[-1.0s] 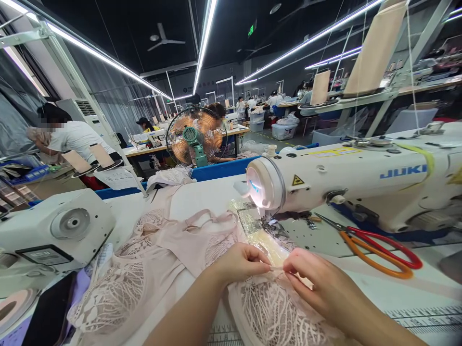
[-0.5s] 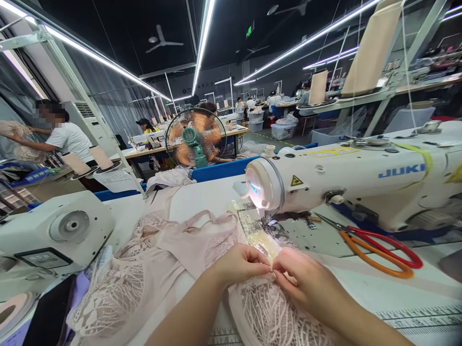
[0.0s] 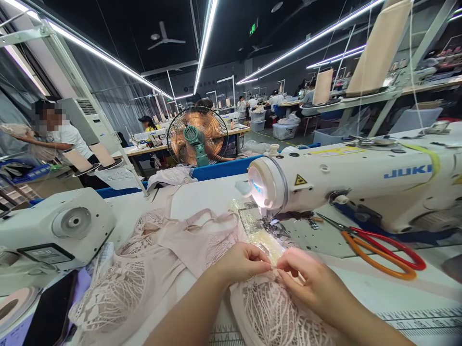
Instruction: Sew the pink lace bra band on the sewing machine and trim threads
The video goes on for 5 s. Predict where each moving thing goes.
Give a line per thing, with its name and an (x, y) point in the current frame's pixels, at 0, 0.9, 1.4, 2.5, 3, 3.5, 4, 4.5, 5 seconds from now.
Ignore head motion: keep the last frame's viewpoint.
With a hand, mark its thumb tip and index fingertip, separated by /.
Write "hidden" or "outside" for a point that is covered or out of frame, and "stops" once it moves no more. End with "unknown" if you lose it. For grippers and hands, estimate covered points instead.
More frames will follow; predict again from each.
pink lace bra: (251, 285) (251, 287) (252, 288) (250, 297) (253, 299) (258, 279) (276, 313) outside outside
left hand: (271, 269)/(271, 273) (272, 272)/(271, 275) (269, 274)/(268, 275) (273, 291)/(271, 288) (279, 295)/(273, 290) (260, 261)/(257, 264) (269, 289)/(272, 295) outside/(290, 340) (286, 324)/(281, 274)
right hand: (281, 270)/(285, 279) (281, 270)/(281, 278) (287, 262)/(284, 264) (278, 289)/(279, 304) (293, 269)/(291, 269) (289, 263)/(299, 274) outside outside outside

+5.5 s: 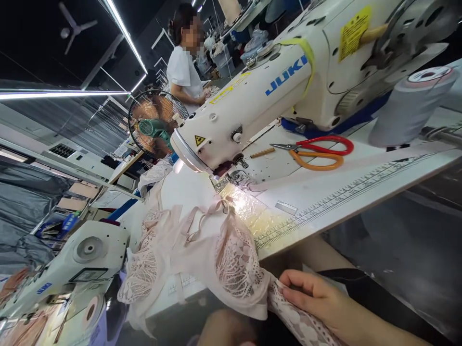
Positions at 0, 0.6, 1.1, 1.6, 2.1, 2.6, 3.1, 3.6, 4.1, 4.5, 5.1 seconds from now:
pink lace bra: (256, 284) (259, 289) (256, 285) (253, 278) (255, 281) (234, 259) (228, 239) (232, 236) stops
left hand: outside (267, 300)/(265, 285) (269, 294)/(266, 284) (264, 282)/(266, 288) (273, 293)/(268, 284) (236, 259)/(231, 246) (236, 272)/(244, 268) (254, 252)/(257, 261) (245, 252)/(246, 253) (248, 253)/(249, 254) (243, 254)/(245, 252)
right hand: (279, 288)/(285, 301) (282, 288)/(293, 311) (293, 306)/(287, 295) (287, 285)/(291, 298) (286, 274)/(287, 285) (257, 267)/(265, 271) (251, 226)/(254, 234) (260, 261)/(255, 261) (260, 274)/(257, 271) (253, 247)/(260, 257) (254, 236)/(262, 245)

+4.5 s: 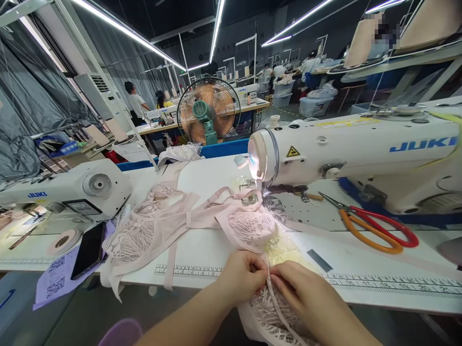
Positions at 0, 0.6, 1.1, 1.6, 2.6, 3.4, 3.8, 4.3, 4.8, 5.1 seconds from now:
left hand: (268, 277)/(268, 278) (262, 275)/(264, 274) (264, 273)/(263, 273) (262, 274)/(263, 274) (261, 272)/(265, 273) (262, 275)/(261, 276) (259, 275)/(260, 277) (258, 273)/(259, 274) stops
right hand: (274, 275)/(273, 286) (284, 265)/(290, 278) (271, 272)/(268, 280) (273, 267)/(279, 278) (267, 267)/(272, 280) (271, 271)/(275, 282) (276, 262)/(285, 274) (268, 266)/(272, 281) (270, 266)/(271, 277) (273, 264)/(276, 277)

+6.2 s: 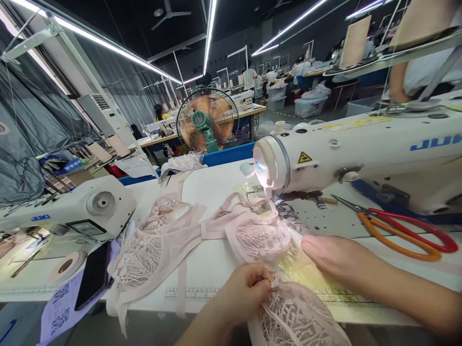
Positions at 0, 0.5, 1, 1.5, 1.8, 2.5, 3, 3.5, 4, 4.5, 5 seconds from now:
pink lace bra: (269, 264) (267, 263) (274, 272) (280, 278) (281, 280) (276, 274) (272, 272) (273, 266) (268, 268) (265, 261) (255, 242)
left hand: (275, 289)/(270, 287) (271, 271)/(259, 275) (285, 303)/(289, 317) (282, 289)/(293, 279) (286, 304)/(291, 295) (290, 302)/(286, 302) (288, 295)/(284, 298) (290, 292)/(282, 299) (277, 291)/(277, 289) (269, 279)/(274, 271) (254, 239)/(251, 240)
right hand: (317, 252)/(310, 262) (280, 283)/(285, 301) (289, 282)/(299, 306) (301, 284)/(309, 304) (309, 288)/(309, 304) (313, 299)/(300, 306) (290, 275)/(294, 293) (291, 279)/(294, 298) unknown

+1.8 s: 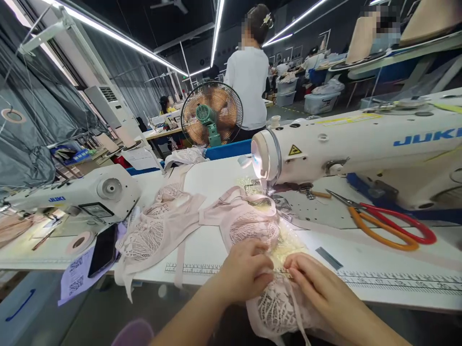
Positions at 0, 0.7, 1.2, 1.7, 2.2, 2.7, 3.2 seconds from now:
pink lace bra: (269, 259) (266, 256) (261, 253) (263, 248) (259, 250) (256, 244) (249, 227)
left hand: (271, 279)/(276, 272) (276, 278)/(272, 278) (274, 273)/(270, 275) (276, 270)/(269, 276) (265, 269)/(265, 268) (258, 259)/(264, 252) (248, 226)/(245, 226)
right hand: (292, 265)/(291, 279) (296, 277)/(284, 282) (276, 253)/(278, 268) (276, 257)/(278, 272) unknown

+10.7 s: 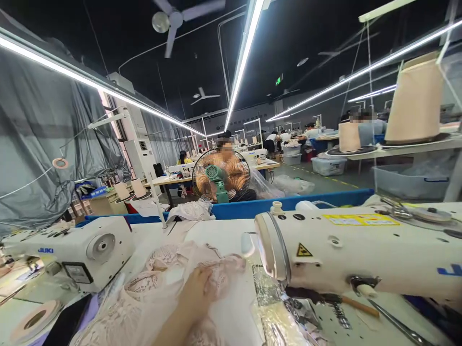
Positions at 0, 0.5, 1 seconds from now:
pink lace bra: (209, 288) (214, 280) (202, 315)
left hand: (213, 287)/(212, 275) (213, 283)/(214, 271) (202, 268)/(199, 259)

